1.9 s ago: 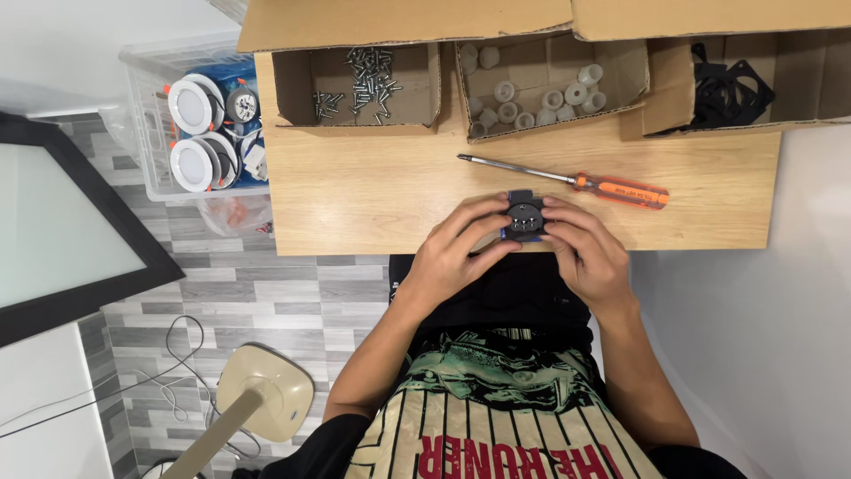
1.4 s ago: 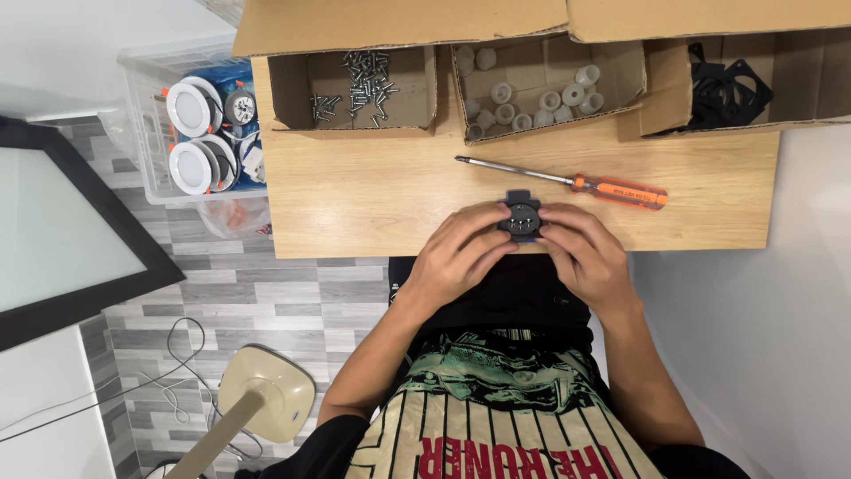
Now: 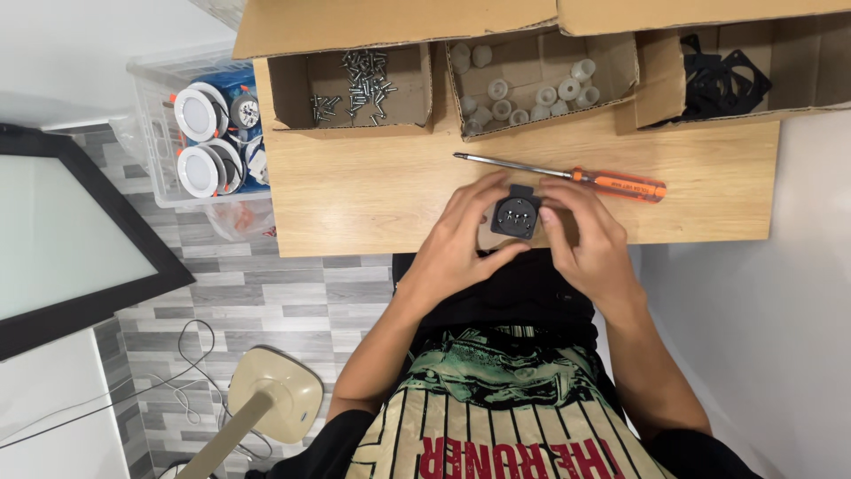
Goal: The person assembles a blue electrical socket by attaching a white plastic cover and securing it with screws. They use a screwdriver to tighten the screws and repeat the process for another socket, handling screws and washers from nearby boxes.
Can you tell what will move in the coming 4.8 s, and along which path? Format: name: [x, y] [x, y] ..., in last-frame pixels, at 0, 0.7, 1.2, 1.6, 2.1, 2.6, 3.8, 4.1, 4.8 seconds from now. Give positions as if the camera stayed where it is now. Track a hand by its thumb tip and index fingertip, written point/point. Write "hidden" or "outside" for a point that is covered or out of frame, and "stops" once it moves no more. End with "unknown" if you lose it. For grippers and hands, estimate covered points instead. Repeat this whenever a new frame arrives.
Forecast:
blue electrical socket: [515, 216] [511, 218] [504, 220] [507, 227] [510, 230] [507, 234] [487, 224] [490, 228] [420, 247]
white plastic socket housing: hidden hidden hidden hidden hidden hidden hidden outside [490, 229]
left hand: [529, 243]/[510, 188] [522, 232]/[504, 193] [515, 232]/[505, 201] [493, 217]/[506, 201] [499, 222]/[503, 219] [497, 221]/[499, 205] [485, 248]/[481, 201] [493, 255]/[480, 202] [435, 280]/[402, 207]
right hand: [544, 206]/[541, 189] [533, 206]/[526, 189] [516, 203]/[517, 199] [518, 208]/[518, 201] [520, 215]/[519, 206] [519, 221]/[518, 211] unknown

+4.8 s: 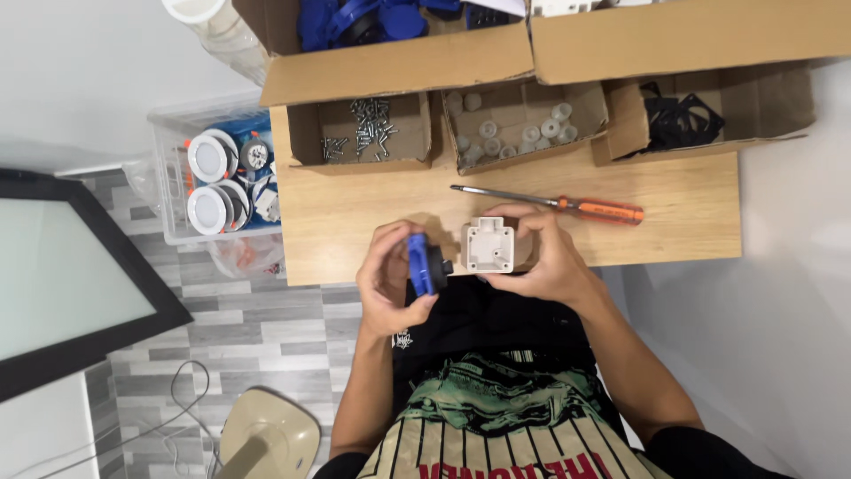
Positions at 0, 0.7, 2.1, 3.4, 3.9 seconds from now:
blue electrical socket: [425, 265] [484, 253] [486, 247] stops
white plastic socket housing: [489, 247] [502, 239] [505, 248] stops
left hand: [441, 295]/[409, 229] [498, 286]/[481, 233] [493, 240]/[483, 240] [638, 158]/[560, 149] [628, 175]/[548, 140]
right hand: [480, 272]/[523, 238] [483, 278]/[520, 235] [482, 269]/[512, 227] [482, 279]/[502, 216] [482, 277]/[502, 212]

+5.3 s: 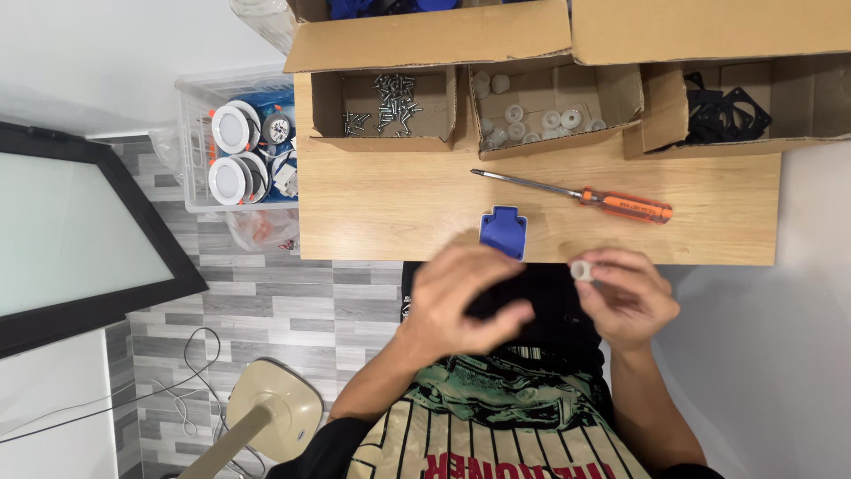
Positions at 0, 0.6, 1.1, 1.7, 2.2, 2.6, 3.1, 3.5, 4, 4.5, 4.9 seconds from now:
blue electrical socket: [503, 233] [497, 235] [499, 253] [502, 272] [509, 302] [490, 289] [499, 293] [514, 281] [502, 250] [506, 242] [502, 237]
white plastic socket housing: [523, 237] [501, 254] [515, 239] [515, 243] [513, 264] [502, 256] [510, 259] [523, 247] [506, 231] [503, 227] [492, 220]
small white round plug: [581, 270] [561, 242] [540, 246] [537, 256] [531, 264] [526, 272] [533, 274] hidden hidden hidden hidden
orange-handled screwdriver: [586, 197] [586, 197] [586, 197] [586, 197] [586, 197] [586, 197] [586, 197] [586, 197] [587, 199] [617, 195] [475, 93]
left hand: [538, 314]/[520, 268] [499, 268]/[495, 204] [513, 272]/[498, 226] [513, 280]/[502, 246] [505, 290]/[513, 285] [497, 291]/[493, 266] [507, 299]/[496, 270] [520, 281]/[510, 256] [513, 270]/[495, 228] [518, 265]/[497, 221] [516, 259]/[499, 223]
right hand: [571, 280]/[588, 272] [559, 251]/[570, 235] [539, 251]/[542, 238] [536, 261]/[536, 252] [545, 272]/[532, 263] [525, 287]/[525, 265] [537, 287]/[532, 263] [558, 275]/[559, 245] [616, 220]/[635, 198] [692, 238]/[726, 202] [524, 123]/[546, 92]

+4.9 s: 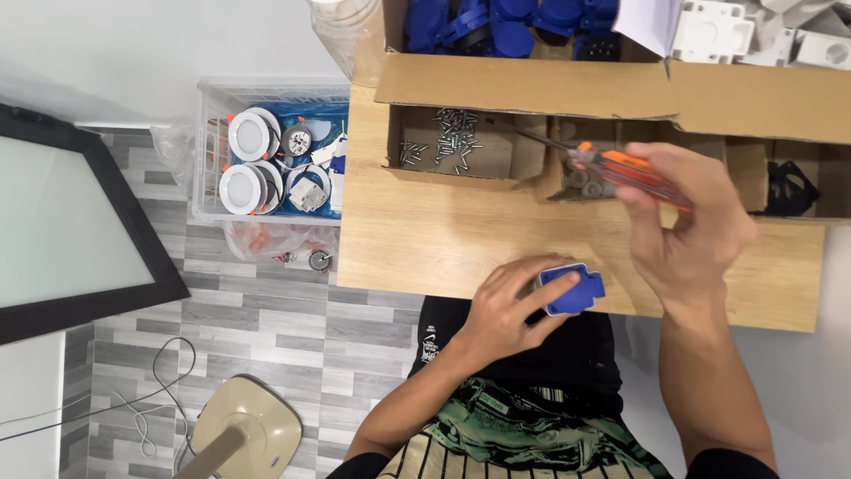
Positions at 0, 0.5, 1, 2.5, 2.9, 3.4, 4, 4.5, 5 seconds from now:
blue electrical socket: [570, 290] [567, 291] [570, 298] [574, 320] [574, 320] [574, 320] [574, 308] [571, 298] [570, 298]
white plastic socket housing: [557, 271] [553, 274] [553, 277] [562, 331] [562, 331] [562, 331] [568, 330] [564, 317] [563, 316]
orange-handled screwdriver: [585, 154] [552, 149] [619, 182] [703, 365] [699, 363] [757, 361] [780, 344] [713, 322] [684, 311]
small metal screw: hidden hidden [491, 145] [498, 331] [499, 334] [543, 363] [677, 397] [662, 373] [651, 362]
left hand: [575, 312]/[572, 277] [573, 310]/[571, 278] [574, 322]/[572, 282] [497, 316]/[498, 308] [502, 317]/[504, 310] [536, 336]/[537, 340] [599, 351]/[573, 284] [586, 334]/[568, 290] [583, 333]/[565, 290]
right hand: [631, 188]/[659, 163] [588, 161]/[609, 144] [683, 221]/[725, 197] [835, 433]/outside [832, 434]/outside outside outside [735, 310]/[830, 275] [669, 313]/[746, 259]

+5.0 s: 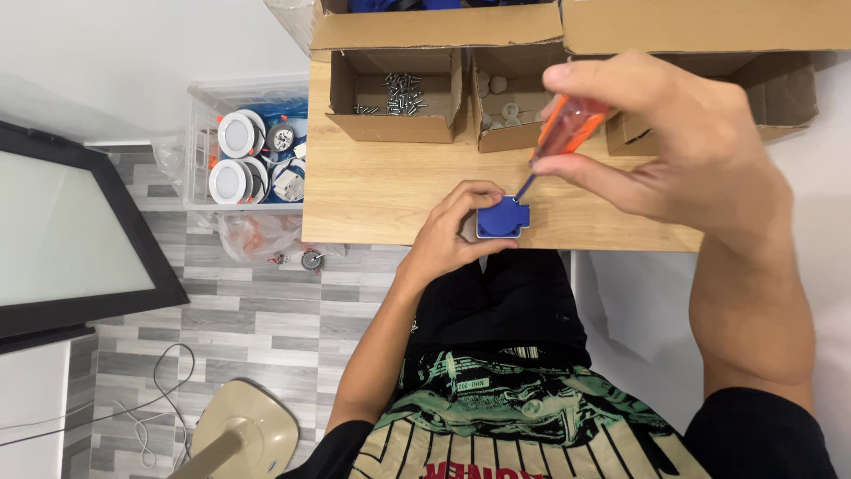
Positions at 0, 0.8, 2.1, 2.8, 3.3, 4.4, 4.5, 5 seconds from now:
orange-handled screwdriver: [544, 160] [543, 166] [542, 174] [535, 179] [531, 176] [544, 180] stops
small metal screw: [516, 201] [507, 202] [503, 209] [496, 209] [502, 206] stops
right hand: [531, 162]/[554, 79] [515, 167]/[552, 91] [542, 179]/[548, 96] [572, 184]/[540, 103] [542, 181]/[537, 100] [531, 192]/[558, 108] [527, 207]/[558, 109] [536, 186]/[568, 106]

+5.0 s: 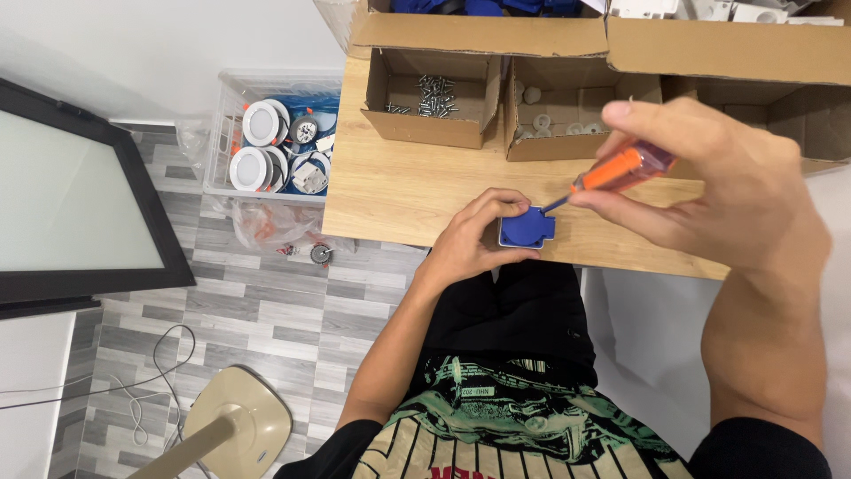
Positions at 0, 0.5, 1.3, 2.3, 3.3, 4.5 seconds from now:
blue electrical socket: [527, 228] [525, 227] [525, 227] [526, 222] [527, 208] [534, 223]
white plastic socket housing: [519, 245] [517, 244] [517, 243] [513, 214] [515, 208] [508, 226]
orange-handled screwdriver: [581, 188] [575, 194] [569, 184] [690, 256] [502, 97] [645, 278]
small metal screw: [541, 212] [542, 211] [541, 206] [530, 204] [536, 193] [545, 206]
left hand: [535, 261]/[524, 213] [535, 260]/[524, 214] [536, 258]/[522, 213] [552, 256]/[518, 206] [547, 233]/[529, 195] [487, 233]/[479, 219]
right hand: [571, 196]/[615, 118] [609, 198]/[604, 129] [578, 190]/[600, 125] [695, 272]/[700, 269] [525, 124]/[547, 105] [702, 306]/[763, 301]

